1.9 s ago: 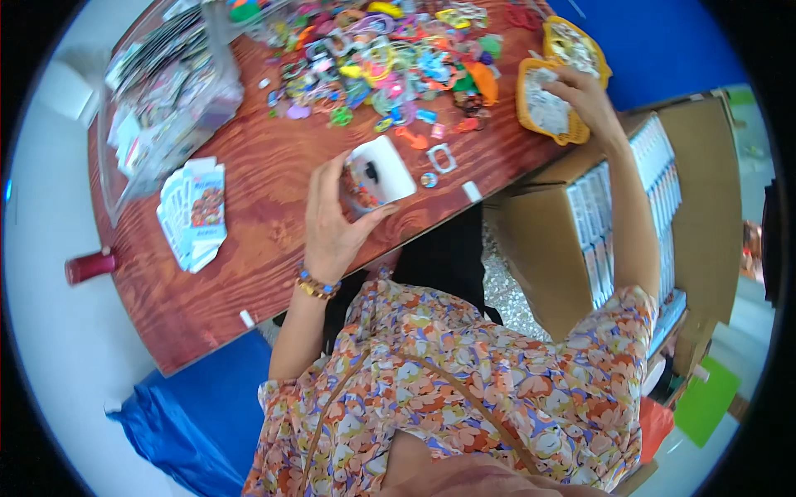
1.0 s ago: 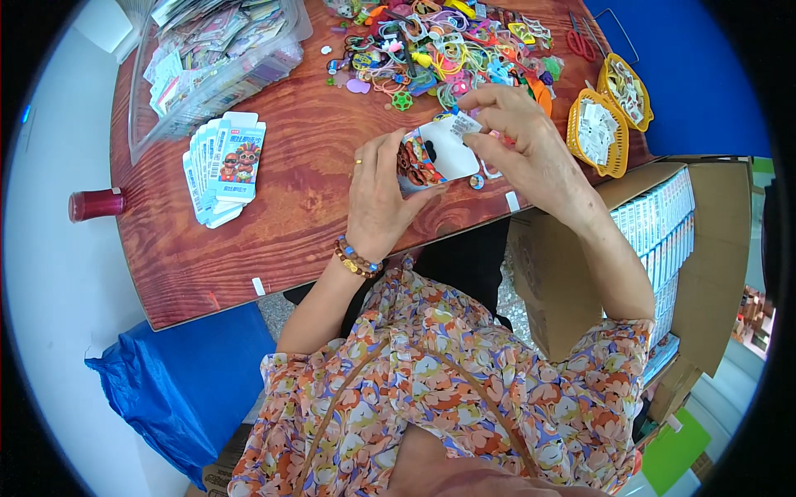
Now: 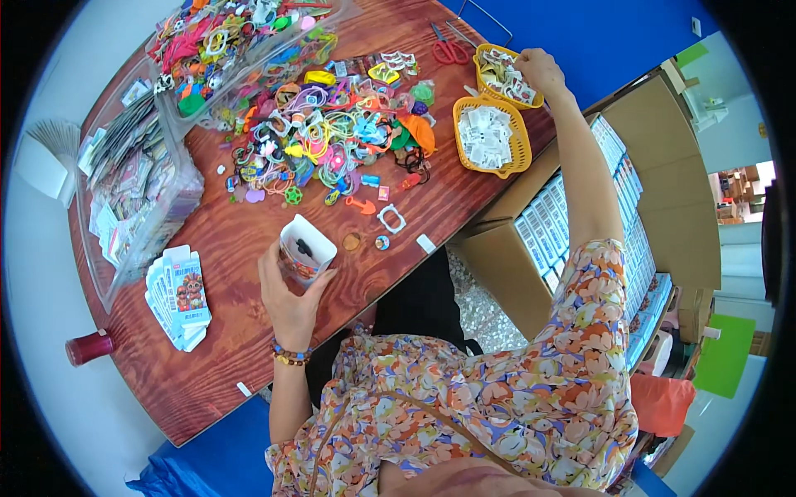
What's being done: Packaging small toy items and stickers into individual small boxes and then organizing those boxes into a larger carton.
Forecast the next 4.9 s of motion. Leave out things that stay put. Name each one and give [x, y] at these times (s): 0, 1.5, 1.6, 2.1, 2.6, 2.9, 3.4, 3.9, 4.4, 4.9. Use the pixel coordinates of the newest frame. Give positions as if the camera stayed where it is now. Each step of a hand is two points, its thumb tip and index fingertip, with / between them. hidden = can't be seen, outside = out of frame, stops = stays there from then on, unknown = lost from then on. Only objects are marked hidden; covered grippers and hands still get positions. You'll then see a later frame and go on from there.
small blue cartoon box: [305, 252] [312, 258] [309, 259] [321, 244] [297, 265] [283, 255] [275, 257] [303, 299] [311, 307] [321, 309]
small pale yellow sachet: hidden hidden [511, 65] [368, 142] [286, 265] hidden hidden hidden hidden hidden
left hand: [330, 272]/[280, 242] [336, 279]/[289, 246] [334, 281]/[286, 248] [344, 268]/[290, 232] [331, 273]/[267, 247] [317, 266]/[254, 250] [298, 265]/[245, 254] [291, 302]/[270, 273] [302, 303]/[288, 287] [309, 307]/[283, 289]
right hand: [514, 63]/[519, 62] [526, 60]/[524, 53] [518, 60]/[519, 57] [382, 129]/[371, 126] [297, 252]/[292, 248] [280, 238]/[263, 234] [295, 262]/[279, 239] [311, 276]/[302, 264] [301, 272]/[299, 269] [321, 281]/[304, 275]

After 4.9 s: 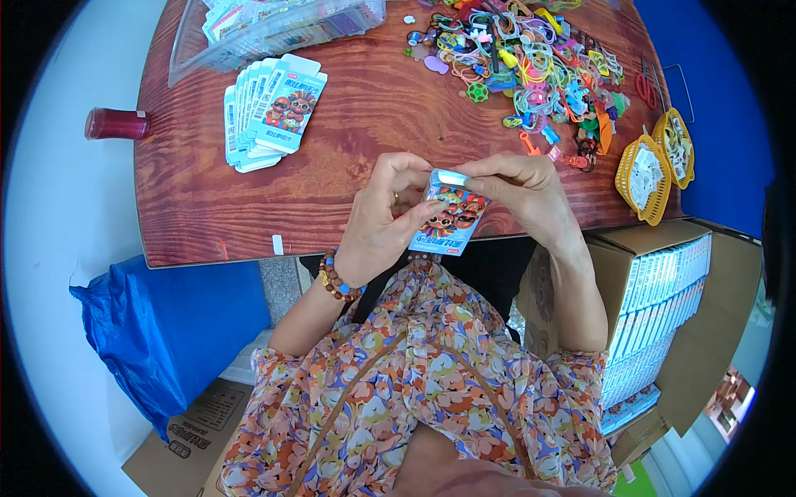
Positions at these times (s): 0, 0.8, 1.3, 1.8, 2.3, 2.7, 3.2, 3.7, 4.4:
small blue cartoon box: [450, 214] [453, 219] [475, 220] [722, 285] [704, 308] [698, 307] [703, 318] [691, 321] [701, 283]
left hand: [438, 203]/[422, 168] [441, 205]/[445, 176] [452, 204]/[457, 181] [476, 210]/[487, 163] [457, 211]/[467, 175] [466, 215]/[478, 187] [557, 215]/[574, 198] [688, 275]/[701, 261] [671, 308]/[688, 289]
right hand: [470, 187]/[456, 170] [480, 209]/[474, 183] [497, 213]/[497, 183] [715, 306]/[727, 297] [708, 314]/[714, 311] [706, 307]/[704, 300] [709, 326]/[706, 320] [692, 326]/[695, 324] [699, 292]/[701, 288]

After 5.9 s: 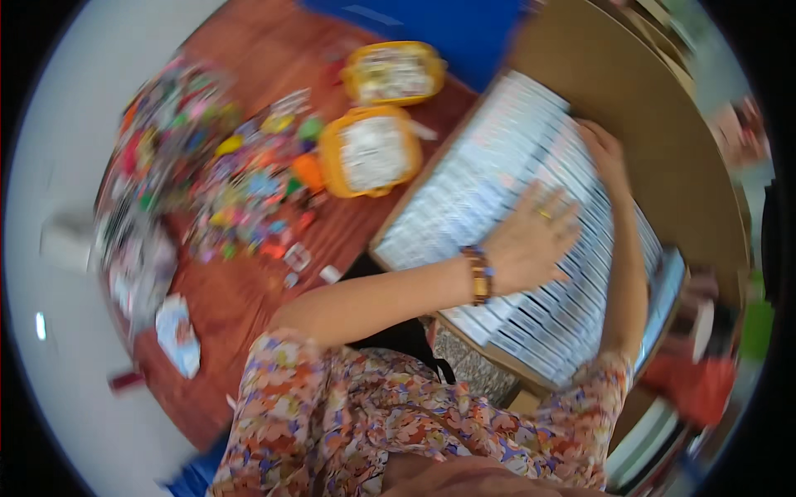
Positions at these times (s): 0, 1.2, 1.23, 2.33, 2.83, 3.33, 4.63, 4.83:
small blue cartoon box: [182, 332] [184, 325] [185, 327] [190, 308] [198, 309] [203, 317] [215, 347] [221, 348]
left hand: [560, 276]/[575, 229] [187, 327]/[180, 329] [188, 328]/[183, 329] [235, 303]/[197, 295] [231, 304]/[207, 292] [232, 315]/[219, 297] [247, 343]/[228, 321] [250, 345]/[231, 321]
right hand: [583, 131]/[576, 125] [243, 188]/[235, 180] [220, 221]/[213, 209] [222, 292]/[216, 267] [230, 290]/[212, 268] [235, 300]/[216, 278] [226, 312]/[229, 312] [238, 315]/[232, 311]

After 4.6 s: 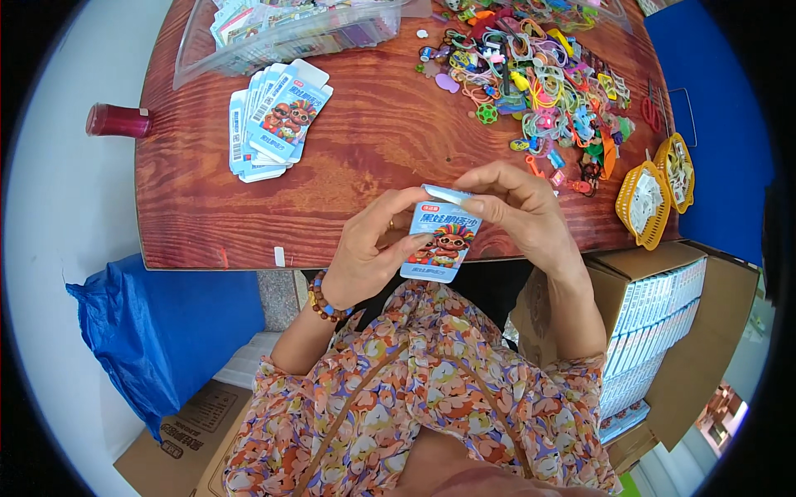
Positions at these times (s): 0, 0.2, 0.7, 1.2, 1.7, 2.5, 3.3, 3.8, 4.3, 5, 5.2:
small blue cartoon box: [442, 237] [442, 242] [441, 241] [444, 233] [443, 229] [384, 162] [347, 176] [342, 170] [347, 163] [382, 162] [383, 159]
shiny card packet: hidden hidden hidden hidden hidden hidden hidden outside outside [418, 156] [407, 151]
left hand: [425, 236]/[429, 191] [426, 241]/[429, 193] [428, 239]/[418, 179] [435, 232]/[436, 177] [430, 216]/[434, 171] [410, 193]/[364, 128] [373, 203]/[323, 157] [367, 195]/[318, 154] [368, 189]/[318, 149] [393, 184]/[353, 127] [395, 184]/[359, 126]
right hand: [474, 195]/[465, 193] [472, 207]/[456, 189] [473, 212]/[458, 189] [475, 214]/[463, 185] [461, 206]/[452, 183] [418, 154]/[407, 158] [317, 19]/[322, 9] outside outside [414, 117]/[418, 113] [410, 119]/[411, 114]

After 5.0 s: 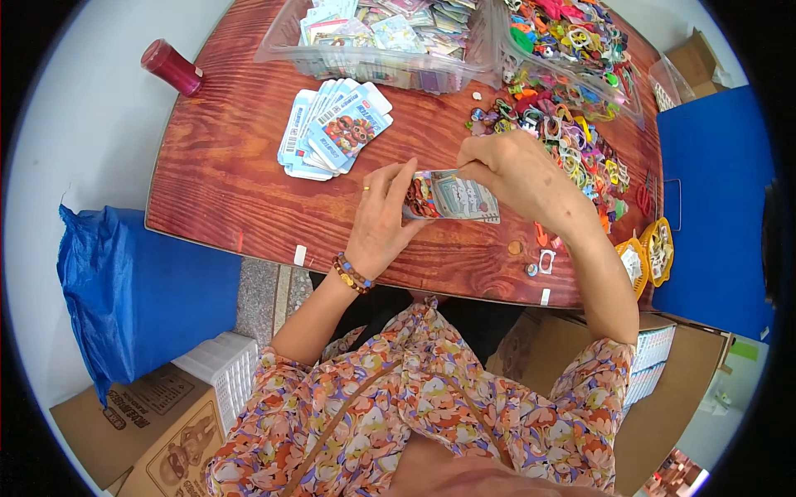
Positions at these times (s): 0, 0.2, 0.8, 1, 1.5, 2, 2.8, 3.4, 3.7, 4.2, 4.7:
small blue cartoon box: [423, 195] [424, 193] [436, 188] [436, 189] [424, 183] [430, 190] [433, 203] [449, 201] [448, 209] [443, 196] [448, 204]
shiny card packet: [464, 196] [453, 190] [444, 183] [444, 183] [429, 176] [435, 186] [440, 198] [445, 195] [447, 193] [451, 190] [456, 198]
yellow plastic toy: [548, 154] [548, 154] [548, 154] [548, 154] [548, 154] [547, 155] [561, 141] [475, 195] [461, 189] [442, 180] [447, 185]
left hand: [425, 217]/[410, 158] [425, 217]/[415, 158] [428, 215]/[419, 157] [426, 214]/[418, 158] [419, 211]/[408, 154] [425, 221]/[413, 161] [428, 234]/[419, 173] [445, 229]/[439, 168] [449, 233]/[442, 174] [445, 232]/[425, 173] [445, 235]/[432, 176]
right hand: [469, 164]/[472, 163] [462, 166]/[464, 162] [474, 174]/[479, 171] [478, 169]/[485, 171] [466, 171]/[472, 164] [546, 158]/[547, 150] [577, 129]/[572, 129] [484, 185]/[486, 176] [473, 189]/[473, 179] [570, 171]/[569, 167] [530, 215]/[537, 208]

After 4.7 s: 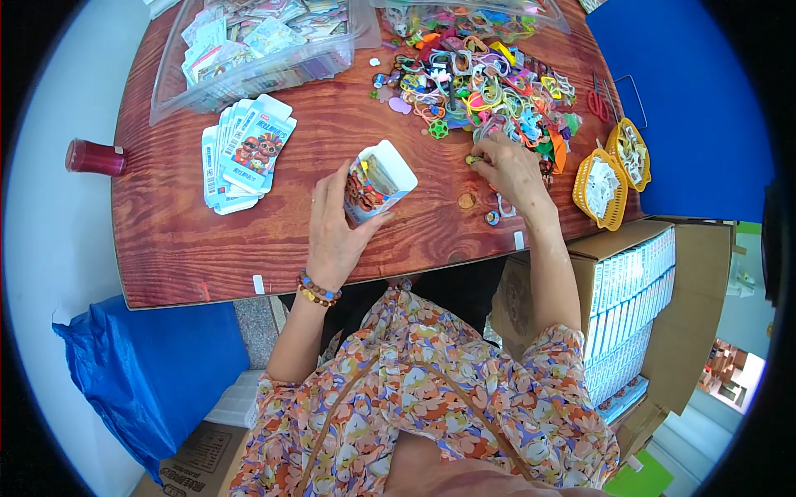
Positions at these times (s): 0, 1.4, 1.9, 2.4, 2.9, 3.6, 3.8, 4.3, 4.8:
small blue cartoon box: [376, 184] [377, 186] [406, 184] [425, 189] [424, 190] [425, 193] [439, 193] [476, 199] [453, 184]
shiny card packet: [382, 175] hidden [411, 179] [430, 185] [429, 186] [431, 187] [445, 188] hidden hidden
small white sachet: hidden hidden hidden hidden hidden [595, 180] [599, 177] [507, 180] hidden
left hand: [386, 216]/[349, 163] [391, 220]/[361, 168] [410, 218]/[389, 160] [426, 224]/[409, 163] [424, 224]/[409, 165] [426, 225]/[412, 165] [438, 227]/[428, 167] [469, 226]/[462, 166] [451, 214]/[436, 160]
right hand: [473, 162]/[479, 152] [544, 83]/[540, 72] [588, 179]/[593, 175] [601, 187]/[597, 187] [590, 190]/[589, 185] [595, 185]/[590, 183] [596, 180]/[593, 184] [520, 196]/[515, 187] [538, 163]/[529, 154]

